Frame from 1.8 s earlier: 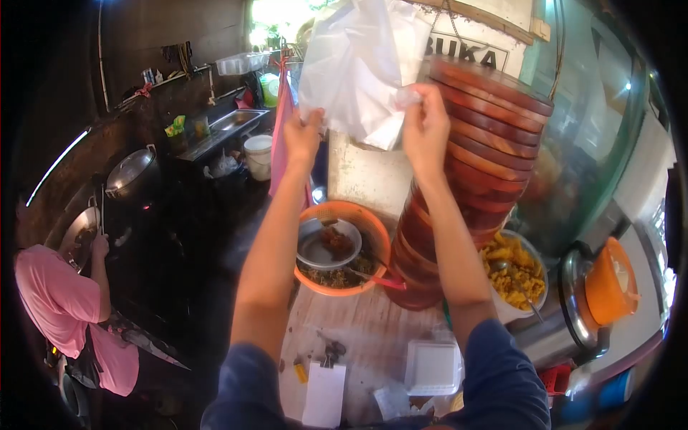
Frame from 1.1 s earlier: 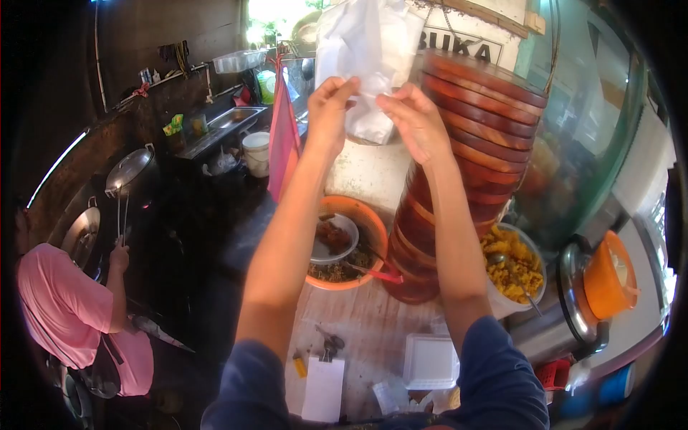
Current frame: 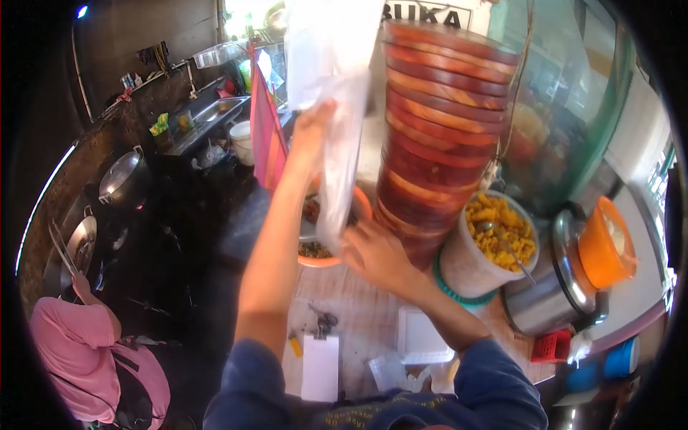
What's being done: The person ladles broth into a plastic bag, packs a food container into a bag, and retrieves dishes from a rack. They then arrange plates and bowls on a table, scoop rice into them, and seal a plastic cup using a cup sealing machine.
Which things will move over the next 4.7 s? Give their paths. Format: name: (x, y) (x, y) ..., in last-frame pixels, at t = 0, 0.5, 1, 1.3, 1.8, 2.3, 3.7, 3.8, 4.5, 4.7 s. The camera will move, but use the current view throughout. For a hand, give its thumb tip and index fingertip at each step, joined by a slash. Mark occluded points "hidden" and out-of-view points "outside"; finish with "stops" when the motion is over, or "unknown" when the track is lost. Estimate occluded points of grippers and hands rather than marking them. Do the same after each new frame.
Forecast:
clear plastic carrier bag: (342, 161) (366, 309) (405, 345) (433, 352) (423, 319) (417, 304) (461, 346) (455, 344) (452, 337) (445, 332)
white foam food container: (424, 335) (424, 335) (424, 335) (424, 335) (424, 335) (499, 337) (459, 333) (458, 334) (441, 337) (439, 335)
left hand: (333, 104)/(339, 107) (378, 284)/(371, 279) (393, 357)/(397, 349) (394, 368)/(392, 363) (412, 334)/(410, 334) (403, 293)/(396, 276) (431, 344)/(423, 330) (446, 357)/(444, 342) (444, 347)/(437, 334) (422, 319)/(420, 309)
right hand: (348, 250)/(352, 239) (416, 309)/(405, 301) (420, 365)/(422, 360) (492, 331)/(485, 325) (458, 334)/(451, 330) (522, 339)/(512, 333) (490, 341)/(489, 334) (487, 339)/(486, 333) (451, 335)/(466, 330) (485, 335)/(481, 319)

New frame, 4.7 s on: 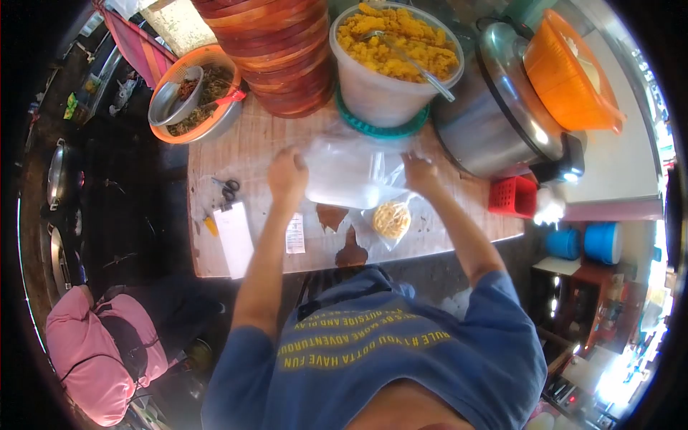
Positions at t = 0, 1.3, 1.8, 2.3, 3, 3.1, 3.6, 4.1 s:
small bag of crackers: (390, 219) (351, 166) (353, 161) stops
left hand: (300, 160)/(296, 148) (317, 177)/(308, 156) (298, 342)/(291, 334) (316, 407)/(312, 404) (301, 386)/(298, 383) (301, 388)/(299, 385) (313, 423)/(314, 419) outside
right hand: (409, 174)/(403, 154) (358, 153)/(371, 141) (320, 302)/(319, 294) (322, 394)/(317, 388) (260, 364)/(258, 357) (262, 368)/(260, 362) (281, 420)/(275, 418) outside

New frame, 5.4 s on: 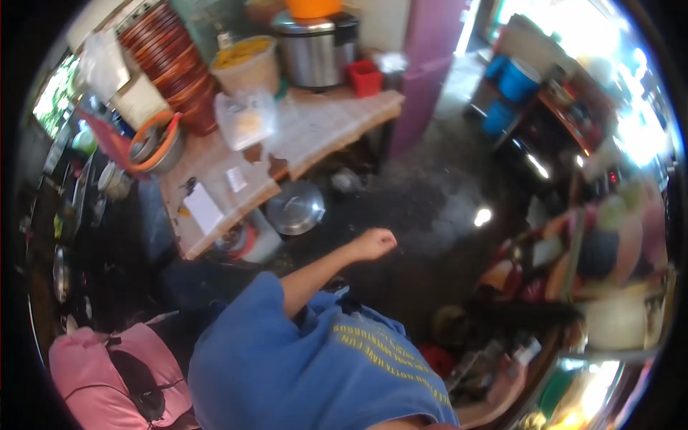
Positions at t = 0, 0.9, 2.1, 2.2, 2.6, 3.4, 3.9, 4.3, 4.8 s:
clear plastic carrier bag: (245, 116) (243, 110) (234, 93) (234, 93) (238, 96) (239, 91) (236, 95) (237, 93) (245, 95)
paper order slip: (235, 178) (235, 178) (231, 179) (237, 156) (254, 105) (250, 106) (252, 108) stops
small metal stapler: hidden (255, 95) (246, 87) (245, 91) (258, 84) (243, 79) (244, 85) (246, 80) (307, 92)
left hand: (389, 244)/(391, 243) (242, 118)/(237, 117) (227, 170)/(222, 171) (231, 145)/(227, 146) (238, 94)/(234, 92) (241, 96)/(241, 96) (240, 95)/(239, 94) (242, 95)/(241, 93) (224, 100)/(213, 101)
right hand: (521, 370)/(517, 359) (262, 101)/(265, 95) (244, 97)/(244, 96) (243, 103)/(244, 102) (254, 92)/(259, 92) (241, 82)/(245, 87) (240, 91)/(246, 92) (244, 85)/(249, 86) (305, 98)/(312, 93)

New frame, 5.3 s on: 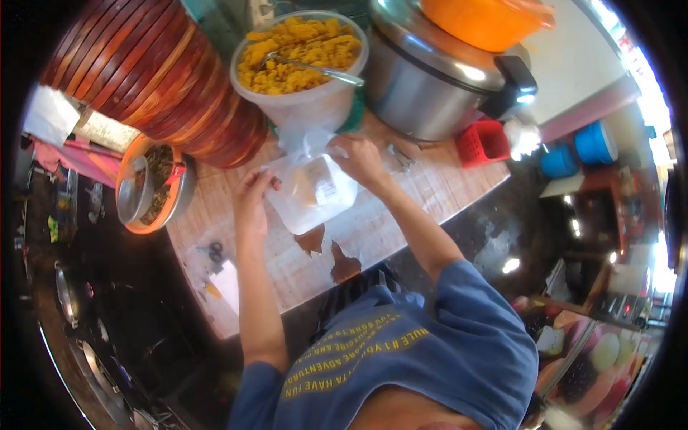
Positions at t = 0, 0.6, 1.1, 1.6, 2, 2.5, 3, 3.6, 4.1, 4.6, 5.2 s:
clear plastic carrier bag: (310, 183) (427, 182) (466, 181) (448, 187) (448, 187) (448, 187) (448, 187) (448, 187) (448, 187) (448, 187) hidden
white foam food container: (314, 199) (414, 197) (447, 195) (444, 193) (444, 193) (444, 193) (444, 193) (444, 193) (444, 193) hidden hidden
small bag of crackers: (306, 185) (420, 182) (457, 180) (427, 212) hidden hidden hidden hidden hidden hidden hidden
paper order slip: (326, 190) (448, 205) hidden hidden hidden hidden hidden hidden hidden hidden hidden
left hand: (271, 173)/(275, 172) (389, 145)/(398, 143) (451, 157)/(454, 159) (339, 274)/(334, 260) (263, 386)/(259, 380) (241, 393)/(243, 391) (234, 395)/(235, 394) (181, 363)/(184, 362) (178, 343)/(179, 343) (153, 314)/(154, 313) (150, 286)/(152, 286)
right hand: (330, 152)/(336, 137) (500, 158)/(496, 149) (512, 179)/(514, 174) (496, 174)/(516, 149) (246, 327)/(236, 314) (236, 316)/(220, 304) (199, 303)/(194, 291) (199, 296)/(193, 285) (134, 268)/(128, 262) (114, 234)/(110, 231) (100, 220)/(98, 216)

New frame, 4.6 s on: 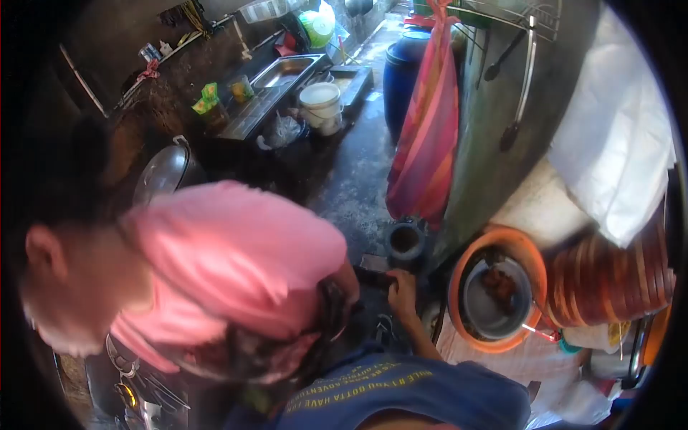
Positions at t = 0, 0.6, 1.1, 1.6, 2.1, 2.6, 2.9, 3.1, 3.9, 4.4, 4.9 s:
left hand: (311, 359)/(312, 358) (324, 325)/(326, 325) (298, 225)/(299, 228) (345, 95)/(349, 100) (387, 25)/(393, 24) outside outside outside outside outside outside
right hand: (394, 284)/(391, 275) (395, 251)/(393, 242) (354, 151)/(353, 147) (378, 24)/(376, 16) outside outside outside outside outside outside outside

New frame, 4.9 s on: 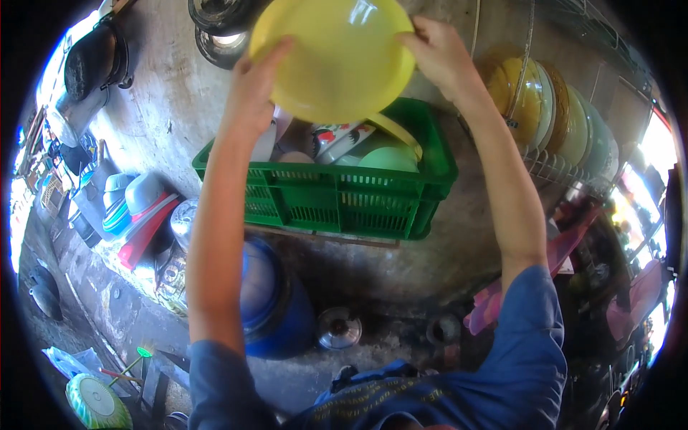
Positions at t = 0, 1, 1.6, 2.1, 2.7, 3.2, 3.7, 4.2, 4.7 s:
stack of yellow and pink plastic plates: (331, 54) (221, 295) (261, 295) (356, 376) (474, 330) (479, 318) (460, 307) (450, 315) (445, 323)
white bowl with rooster print: (342, 140) (332, 138) (327, 82) (449, 290) (499, 279) (472, 268) (445, 262) (438, 265) (430, 275)
white ceramic plate: (544, 103) (544, 103) (544, 103) (544, 103) (544, 103) (544, 103) (535, 124) (527, 119) (547, 107)
left hand: (286, 40)/(282, 39) (169, 290)/(174, 276) (214, 278)/(233, 264) (349, 259)/(356, 252) (478, 296)/(476, 289) (477, 295)/(476, 291) (451, 290)/(451, 287) (436, 294)/(442, 293) (428, 301)/(432, 307)
right hand: (401, 33)/(401, 31) (351, 137)/(313, 123) (360, 77)/(343, 57) (492, 289)/(503, 261) (546, 301)/(536, 274) (599, 139)/(593, 127) (544, 87)/(548, 90) (535, 87)/(541, 94) (564, 62)/(567, 79)

